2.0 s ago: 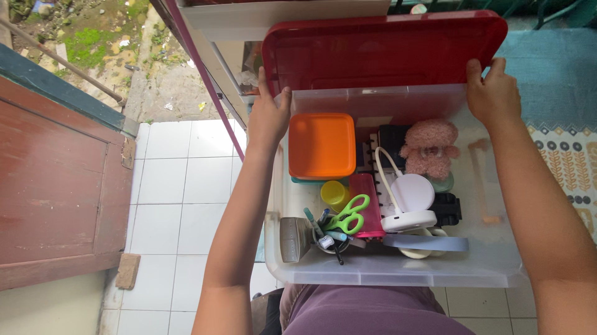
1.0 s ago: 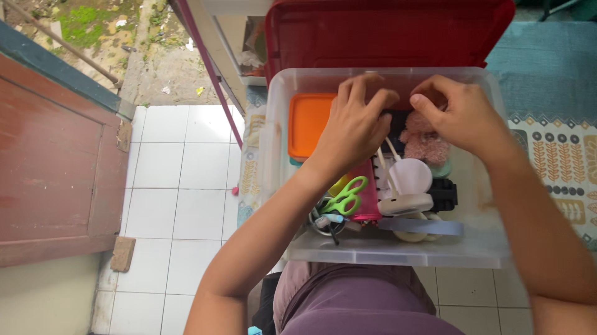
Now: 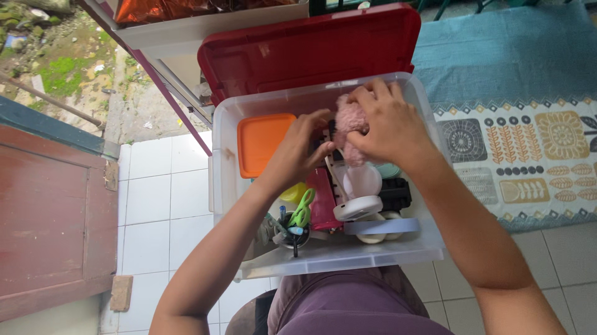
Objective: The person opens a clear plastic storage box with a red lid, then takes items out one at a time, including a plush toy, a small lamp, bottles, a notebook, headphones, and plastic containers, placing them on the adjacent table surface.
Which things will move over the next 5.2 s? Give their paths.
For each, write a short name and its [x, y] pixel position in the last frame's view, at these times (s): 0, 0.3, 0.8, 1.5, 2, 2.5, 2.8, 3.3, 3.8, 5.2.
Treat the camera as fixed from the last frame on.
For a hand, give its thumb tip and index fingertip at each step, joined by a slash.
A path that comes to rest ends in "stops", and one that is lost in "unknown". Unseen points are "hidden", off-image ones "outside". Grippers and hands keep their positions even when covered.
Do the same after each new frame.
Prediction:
pink plush toy: [353, 127] [359, 79] outside [505, 39] [420, 95] [420, 108] [432, 105] stops
white gooseneck lamp: [360, 191] [360, 191] [360, 191] [360, 191] [360, 191] [360, 191] [360, 191] [360, 191] [359, 185] [382, 136]
left hand: [335, 150]/[327, 111] [360, 133]/[316, 60] [535, 114]/[514, 33] [478, 68]/[447, 37] [433, 101]/[403, 95] [461, 94]/[434, 85] [501, 42]/[506, 32] [351, 97]/[352, 88] [347, 147]/[332, 133] [336, 89]/[336, 56]
right hand: [353, 136]/[354, 99] [341, 127]/[384, 56] [480, 118]/outside [475, 65]/[516, 23] [423, 99]/[430, 78] [419, 100]/[423, 83] [436, 86]/[446, 70] [419, 71]/[418, 51] [352, 139]/[354, 133] [363, 87]/[336, 117]

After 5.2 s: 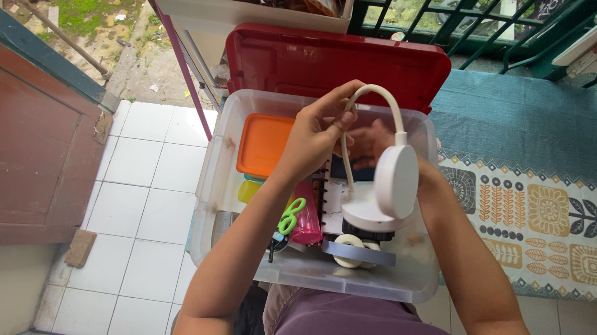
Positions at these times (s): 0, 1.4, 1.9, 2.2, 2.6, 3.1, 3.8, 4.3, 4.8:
white gooseneck lamp: [384, 181] [343, 161] [369, 127] [373, 123] [382, 118] [537, 155] [479, 166] [449, 152] [464, 152]
left hand: [351, 118]/[360, 86] [322, 94]/[327, 69] [357, 117]/[350, 108] [353, 122]/[355, 101] [367, 135]/[359, 95] [496, 173]/[514, 135] [454, 180]/[459, 166] [437, 159]/[435, 153] [463, 155]/[456, 141]
right hand: [377, 122]/[342, 142] [354, 157]/[339, 148] [372, 127]/[358, 128] [375, 123]/[361, 125] [382, 119]/[370, 120] [541, 166]/[521, 129] [467, 180]/[475, 150] [440, 167]/[455, 135] [452, 160]/[471, 130]

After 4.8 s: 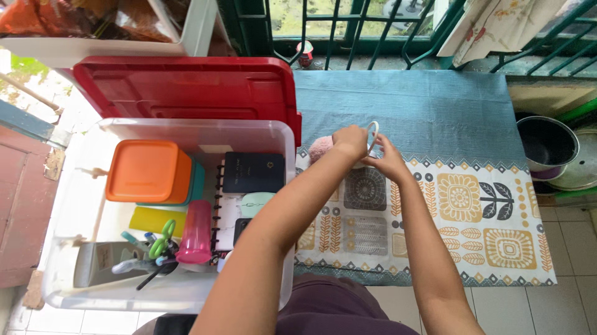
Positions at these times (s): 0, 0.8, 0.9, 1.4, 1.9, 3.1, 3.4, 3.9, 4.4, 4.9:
pink lidded tumbler: [196, 233] [196, 233] [196, 233] [196, 233] [195, 236] [166, 164] [152, 146] [161, 138] [157, 148] [173, 163]
left hand: [367, 152]/[361, 139] [193, 142]/[199, 140] [182, 152]/[188, 150] [219, 203]/[220, 203] [215, 206]/[220, 199] [168, 166]/[162, 118] [151, 153]/[133, 132] [164, 158]/[139, 118] [151, 161]/[125, 102] [139, 134]/[178, 144]
right hand: [356, 159]/[372, 127] [283, 147]/[282, 126] [212, 148]/[209, 136] [230, 254]/[243, 234] [228, 237]/[241, 231] [219, 140]/[216, 156] [196, 153]/[205, 143] [204, 158]/[209, 128] [215, 129]/[223, 128] [192, 158]/[211, 143]

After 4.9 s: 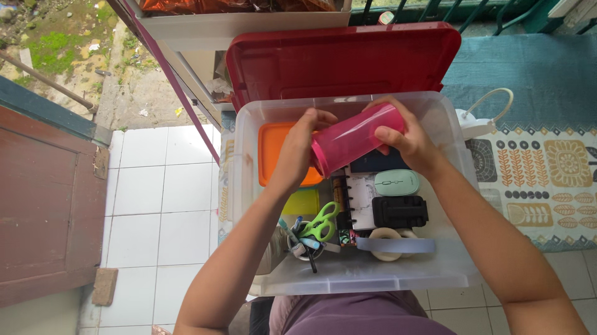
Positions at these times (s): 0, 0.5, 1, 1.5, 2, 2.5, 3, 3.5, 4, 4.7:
pink plush toy: hidden hidden [426, 125] [426, 125] [426, 125] [426, 125] [426, 124] [423, 99] [421, 91] [438, 95]
pink lidded tumbler: [358, 138] [414, 136] outside [516, 139] [482, 142] [480, 133] [475, 134] [466, 111] [467, 102] hidden
left hand: [308, 111]/[333, 120] [356, 118]/[366, 115] [586, 152]/outside [488, 159]/[490, 118] [462, 167]/[463, 130] [461, 148]/[464, 120] [433, 139]/[409, 115] [430, 114]/[408, 90] [424, 113]/[413, 81] [504, 72]/[479, 51]
right hand: [383, 130]/[369, 117] [419, 149]/[429, 100] outside [504, 149]/[516, 124] [467, 150]/[485, 127] [467, 140]/[484, 118] [451, 148]/[495, 106] [448, 127]/[472, 83] [447, 118]/[479, 69] [462, 102]/[512, 61]

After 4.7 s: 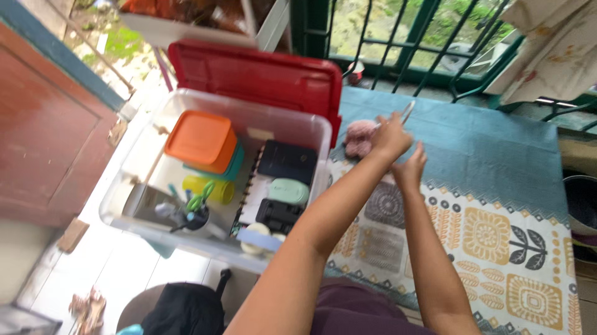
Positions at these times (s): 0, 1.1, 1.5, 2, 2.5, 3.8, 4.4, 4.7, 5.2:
yellow lidded tumbler: [209, 188] [209, 188] [209, 189] [243, 192] [238, 132] [227, 105] [219, 93] [267, 82] [448, 138]
left hand: [414, 131]/[400, 109] [250, 191]/[252, 189] [259, 205]/[260, 203] [241, 204]/[245, 198] [229, 155]/[232, 115] [224, 122]/[214, 91] [210, 107]/[205, 87] [253, 94]/[246, 73] [427, 147]/[439, 122]
right hand: [380, 150]/[426, 125] [247, 197]/[249, 194] [233, 199]/[236, 180] [243, 183]/[259, 191] [281, 138]/[297, 153] [227, 125]/[232, 83] [215, 116]/[220, 75] [260, 103]/[272, 69] [428, 146]/[456, 127]

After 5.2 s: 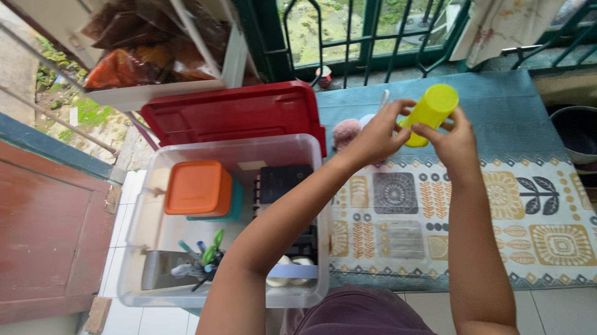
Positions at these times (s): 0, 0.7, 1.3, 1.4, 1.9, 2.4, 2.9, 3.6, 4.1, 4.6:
yellow lidded tumbler: [428, 114] [417, 127] [404, 121] stops
left hand: [411, 129]/[415, 103] [416, 135]/[416, 109] [402, 142]/[409, 121] [402, 143]/[411, 122] [407, 136]/[417, 113] [361, 147]/[374, 135] [257, 182]/[260, 173] [262, 215]/[263, 208] [274, 222]/[283, 214] [274, 223]/[287, 203]
right hand: [412, 128]/[432, 101] [404, 130]/[420, 113] [392, 127]/[413, 106] [393, 130]/[414, 108] [399, 129]/[426, 108] [385, 122]/[386, 114] [269, 188]/[269, 182] [278, 225]/[279, 211] [310, 218]/[302, 201] [303, 226]/[300, 206]

